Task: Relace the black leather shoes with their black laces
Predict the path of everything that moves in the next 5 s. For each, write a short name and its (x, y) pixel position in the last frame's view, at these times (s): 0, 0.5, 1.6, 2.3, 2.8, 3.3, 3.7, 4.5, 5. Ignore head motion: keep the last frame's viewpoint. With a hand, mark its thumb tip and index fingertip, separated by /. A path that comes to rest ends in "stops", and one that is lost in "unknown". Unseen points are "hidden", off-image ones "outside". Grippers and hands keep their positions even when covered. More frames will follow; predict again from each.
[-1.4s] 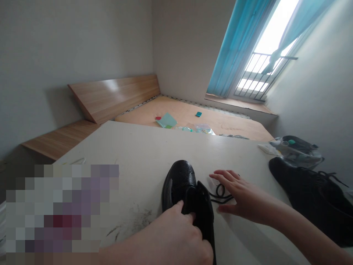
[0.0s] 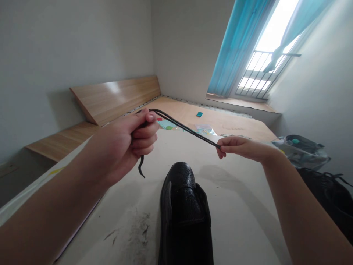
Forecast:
black leather shoe: (186, 215) (186, 215) (186, 215) (186, 215) (186, 215) (186, 215) (186, 215) (187, 225) (188, 221)
black shoelace: (179, 125) (161, 144) (206, 170) (193, 175) (174, 160) (180, 148) (204, 180) (173, 165) (213, 185)
left hand: (148, 116)/(148, 124) (167, 129)/(171, 136) unknown
right hand: (218, 148)/(219, 155) (193, 172)/(182, 169) (244, 119)/(237, 120) (204, 152)/(208, 161) (195, 175)/(198, 179) (200, 151)/(203, 159) (202, 175)/(202, 180) (202, 193)/(203, 192) (194, 172)/(198, 180)

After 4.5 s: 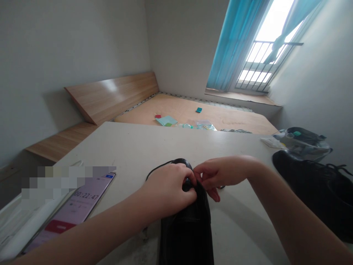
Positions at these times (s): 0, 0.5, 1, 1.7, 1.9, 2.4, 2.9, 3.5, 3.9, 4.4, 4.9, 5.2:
black leather shoe: (186, 222) (187, 219) (185, 215) stops
black shoelace: (171, 162) (212, 181) (208, 181) (201, 187) (170, 162) (173, 174) (202, 187) (200, 180) (199, 187) (198, 187) (203, 187) (203, 186)
left hand: (192, 191)/(196, 189) (193, 173)/(192, 179) (171, 161)/(186, 169) (159, 182)/(157, 191) (160, 181)/(159, 189) (163, 182)/(167, 185) (179, 168)/(174, 180) (178, 142)/(176, 144) (183, 142)/(186, 145) (180, 137)/(185, 149) (169, 173)/(166, 186) (177, 172)/(182, 185)
right hand: (202, 189)/(203, 188) (193, 168)/(197, 176) (205, 144)/(217, 164) (179, 166)/(186, 178) (177, 178)/(177, 187) (179, 187)/(176, 190) (180, 164)/(181, 166) (186, 144)/(194, 158) (174, 150)/(175, 166) (177, 152)/(185, 175) (173, 158)/(179, 177) (175, 156)/(179, 176)

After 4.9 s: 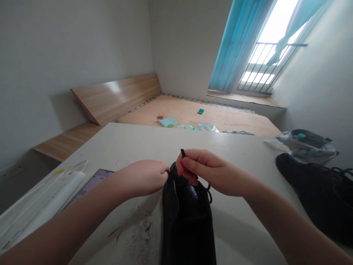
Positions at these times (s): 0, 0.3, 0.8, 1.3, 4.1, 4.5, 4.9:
black leather shoe: (188, 215) (188, 215) (188, 215) (188, 215) (188, 225) (190, 225) (189, 222)
black shoelace: (205, 188) (205, 187) (202, 188) (203, 189) hidden (203, 178) (210, 158)
left hand: (172, 174)/(168, 187) (179, 173)/(185, 186) (172, 179)/(174, 184) (172, 184)/(173, 198) (193, 192)/(192, 180) (194, 174)/(195, 178) (203, 179)/(210, 169)
right hand: (177, 159)/(182, 178) (178, 158)/(182, 176) (187, 163)/(191, 180) (181, 165)/(186, 182) unknown

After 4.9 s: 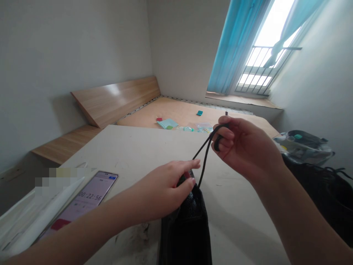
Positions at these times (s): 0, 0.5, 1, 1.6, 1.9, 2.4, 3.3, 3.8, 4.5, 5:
black shoelace: (205, 158) (190, 178) (187, 182) (166, 196) (159, 187) (167, 189) (168, 187) (170, 186) (173, 188) (198, 158)
left hand: (198, 179)/(205, 169) (160, 118)/(156, 140) (133, 117)/(136, 128) (160, 192)/(157, 202) (165, 192)/(150, 200) (160, 184)/(153, 196) (163, 189)/(147, 197) (167, 190)/(154, 197) (167, 194)/(161, 205) (186, 187)/(196, 190)
right hand: (223, 120)/(228, 122) (238, 115)/(237, 121) (233, 124)/(242, 135) (178, 202)/(184, 202) (181, 204)/(185, 201) (182, 204)/(184, 200) (181, 203)/(185, 201) (181, 204)/(185, 202) (181, 192)/(177, 195) (213, 126)/(224, 144)

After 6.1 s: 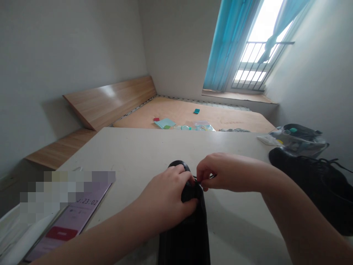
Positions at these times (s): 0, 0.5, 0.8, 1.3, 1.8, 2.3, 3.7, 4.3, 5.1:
black leather shoe: (185, 227) (186, 228) (185, 227) (173, 217) (173, 217) (173, 217) (173, 217) (182, 229) (175, 237)
black shoelace: (199, 180) (198, 184) (206, 193) (186, 184) (189, 192) (181, 185) (186, 177) (206, 178) (182, 193)
left hand: (192, 199)/(193, 191) (193, 198)/(194, 195) (191, 187)/(193, 193) (165, 141)/(188, 137) (180, 146)/(184, 136) (175, 149)/(169, 111) (186, 152)/(190, 161) (188, 206)/(197, 176) (193, 206)/(192, 204)
right hand: (209, 183)/(206, 189) (210, 193)/(215, 203) (202, 190)/(202, 193) (200, 138)/(200, 175) (220, 124)/(202, 170) (173, 147)/(169, 164) (191, 131)/(186, 155) (201, 150)/(211, 161) (176, 156)/(192, 191)

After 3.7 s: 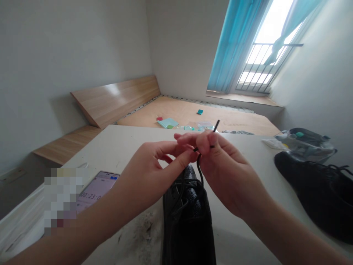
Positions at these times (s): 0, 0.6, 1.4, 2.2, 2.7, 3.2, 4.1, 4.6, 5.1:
black leather shoe: (188, 216) (190, 229) (183, 236) (186, 221) (185, 225) (185, 215) stops
black shoelace: (199, 177) (213, 179) (200, 193) (198, 158) (194, 162) (201, 153) (190, 157) (187, 184) (177, 189)
left hand: (197, 152)/(200, 161) (195, 206)/(203, 177) (201, 206)/(200, 204) (199, 173)/(189, 173) (199, 178)/(194, 179) (201, 166)/(203, 192) (189, 156)/(190, 172) (127, 108)/(122, 116) (156, 202)/(149, 217)
right hand: (206, 131)/(201, 155) (208, 150)/(219, 162) (193, 156)/(208, 191) (205, 128)/(210, 138) (203, 128)/(202, 143) (208, 129)/(206, 125) (193, 144)/(194, 151) (262, 101)/(275, 105) (192, 192)/(193, 204)

